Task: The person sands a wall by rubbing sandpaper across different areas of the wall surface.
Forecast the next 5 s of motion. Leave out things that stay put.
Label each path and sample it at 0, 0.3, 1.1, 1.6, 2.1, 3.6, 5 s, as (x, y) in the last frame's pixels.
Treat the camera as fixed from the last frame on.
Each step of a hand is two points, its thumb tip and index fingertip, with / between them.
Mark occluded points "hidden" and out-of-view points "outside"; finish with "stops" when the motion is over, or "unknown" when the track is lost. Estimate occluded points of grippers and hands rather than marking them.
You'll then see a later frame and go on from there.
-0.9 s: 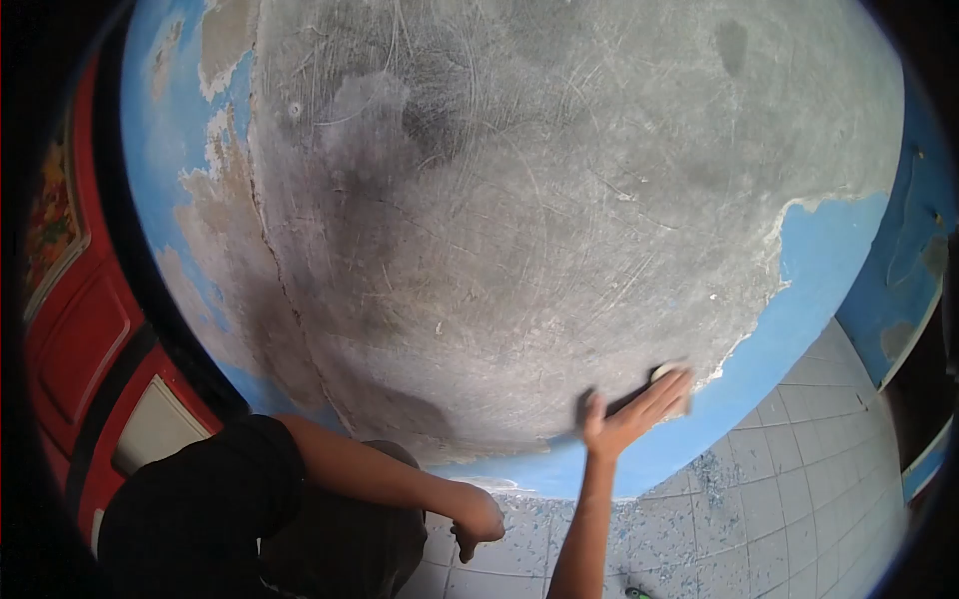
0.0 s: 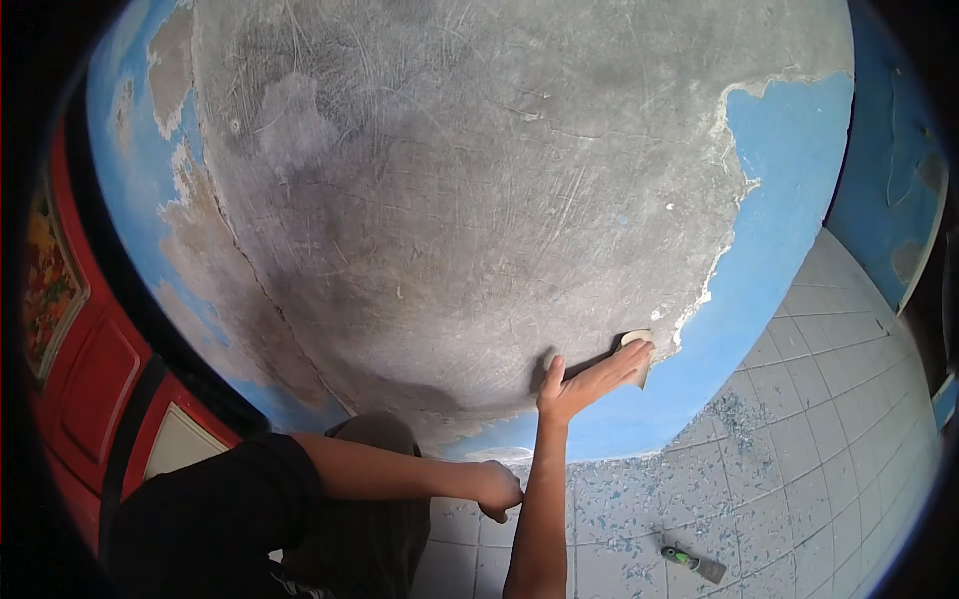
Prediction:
beige sandpaper sheet: (637, 355) (629, 259) (568, 313) (505, 332) (568, 302) (533, 287) (626, 369)
left hand: (498, 521)/(501, 505) (505, 529)/(508, 514) (553, 519)/(524, 501) (587, 511)/(559, 505) (572, 546)/(556, 537) (564, 572)/(547, 561) (571, 581)/(553, 567)
right hand: (560, 347)/(645, 336) (546, 295)/(636, 248) (499, 325)/(579, 297) (442, 356)/(510, 324) (477, 323)/(563, 294) (439, 306)/(534, 276) (589, 357)/(631, 375)

